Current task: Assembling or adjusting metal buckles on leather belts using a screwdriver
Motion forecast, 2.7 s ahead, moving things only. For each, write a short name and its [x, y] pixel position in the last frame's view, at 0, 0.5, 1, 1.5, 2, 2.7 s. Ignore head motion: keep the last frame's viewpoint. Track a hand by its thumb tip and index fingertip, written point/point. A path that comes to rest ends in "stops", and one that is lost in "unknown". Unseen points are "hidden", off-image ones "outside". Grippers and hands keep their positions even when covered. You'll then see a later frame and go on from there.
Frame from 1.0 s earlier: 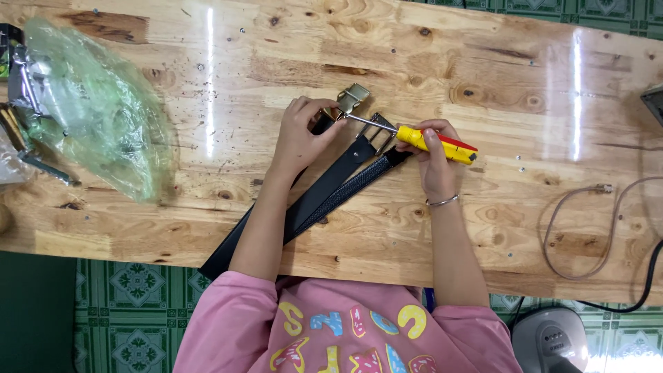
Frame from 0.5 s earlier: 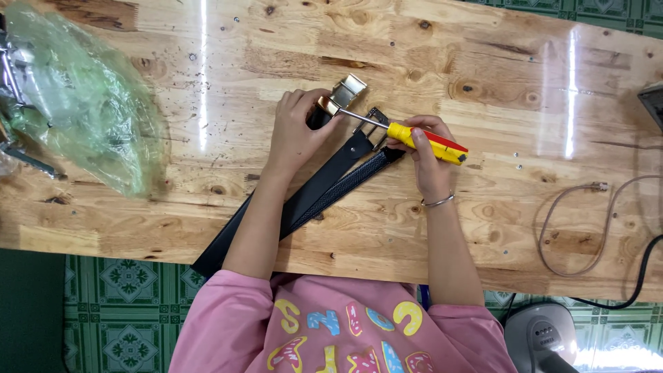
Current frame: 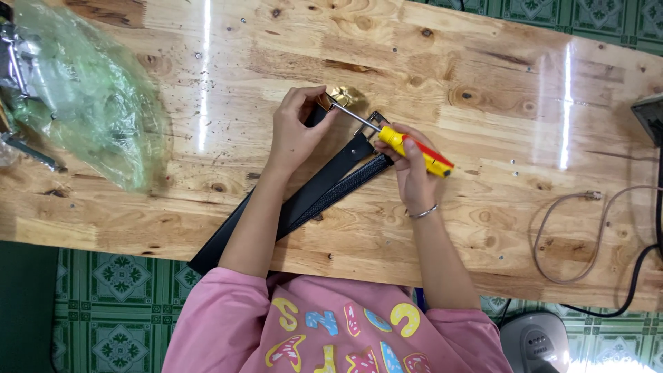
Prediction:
yellow and red screwdriver: [398, 141] [398, 143] [388, 145] [460, 129] [460, 117] [454, 115]
black belt with gold buckle: [325, 104] [326, 102] [331, 108] [336, 115] [346, 175] [345, 215]
left hand: [338, 110]/[325, 86] [340, 113]/[329, 87] [346, 121]/[336, 91] [351, 130]/[328, 86] [359, 202]/[327, 150] [337, 237]/[320, 208]
right hand: [409, 139]/[394, 127] [408, 142]/[396, 128] [398, 144]/[386, 134] [480, 131]/[467, 119] [476, 113]/[464, 106] [468, 112]/[458, 106]

